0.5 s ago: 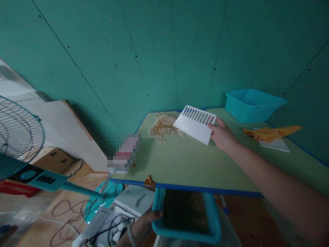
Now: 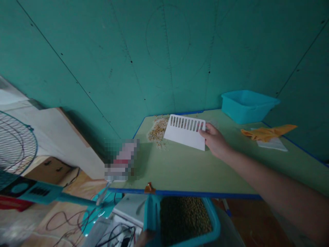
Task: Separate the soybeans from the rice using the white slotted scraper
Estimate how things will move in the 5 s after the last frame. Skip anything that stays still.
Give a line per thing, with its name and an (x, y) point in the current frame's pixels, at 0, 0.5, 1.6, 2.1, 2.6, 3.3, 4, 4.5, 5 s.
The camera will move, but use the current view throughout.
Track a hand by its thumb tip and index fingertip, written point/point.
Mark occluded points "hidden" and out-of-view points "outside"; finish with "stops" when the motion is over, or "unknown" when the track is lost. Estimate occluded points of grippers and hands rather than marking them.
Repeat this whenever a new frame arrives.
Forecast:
white slotted scraper: (186, 132) (188, 133) (168, 134) (171, 141) (161, 146) (158, 156) (161, 160) (174, 152) (183, 151)
teal basket of green beans and soybeans: (182, 220) (188, 216) (183, 218) (176, 218) (169, 218) (163, 216) (168, 218) (173, 218) (181, 217)
left hand: (154, 221)/(151, 229) (153, 240)/(155, 209) (153, 238)/(153, 220) unknown
right hand: (198, 131)/(198, 127) (198, 133)/(200, 128) (179, 131)/(178, 127) (182, 136)/(181, 131) (172, 141)/(171, 135) (169, 148)/(167, 141) (174, 150)/(172, 145) (186, 144)/(183, 138) (197, 147)/(193, 141)

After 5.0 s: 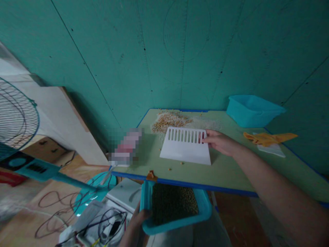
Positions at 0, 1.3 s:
white slotted scraper: (186, 145) (195, 151)

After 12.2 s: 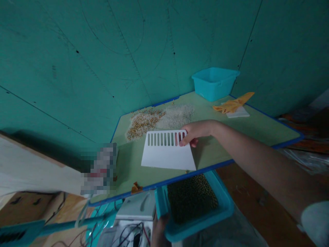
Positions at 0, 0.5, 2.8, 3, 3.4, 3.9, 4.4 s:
white slotted scraper: (168, 149) (167, 150) (164, 121) (162, 122) (161, 123) stops
teal basket of green beans and soybeans: (193, 202) (189, 203) hidden hidden hidden (182, 204) (182, 204)
left hand: (167, 210)/(163, 200) (160, 215)/(161, 207) unknown
right hand: (180, 149)/(179, 146) (178, 149)/(178, 147) (172, 124)/(170, 123) stops

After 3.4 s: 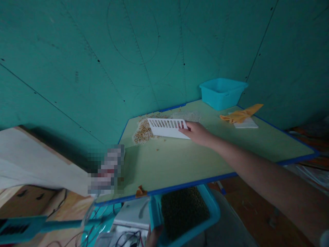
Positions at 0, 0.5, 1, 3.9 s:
white slotted scraper: (169, 128) (168, 130) (168, 129) (173, 147)
teal basket of green beans and soybeans: hidden (185, 214) (185, 213) (192, 209)
right hand: (179, 130)/(176, 130) (178, 132)/(175, 131) (179, 131)/(176, 131) (183, 140)/(181, 138)

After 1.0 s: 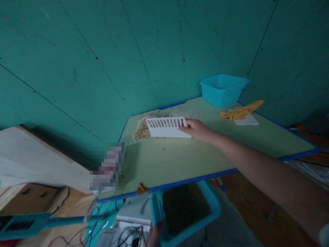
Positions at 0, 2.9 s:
white slotted scraper: (168, 127) (173, 145)
teal basket of green beans and soybeans: (185, 209) (192, 205)
left hand: (161, 219)/(160, 219) (166, 208)/(166, 206)
right hand: (179, 128)/(176, 128) (183, 138)/(181, 135)

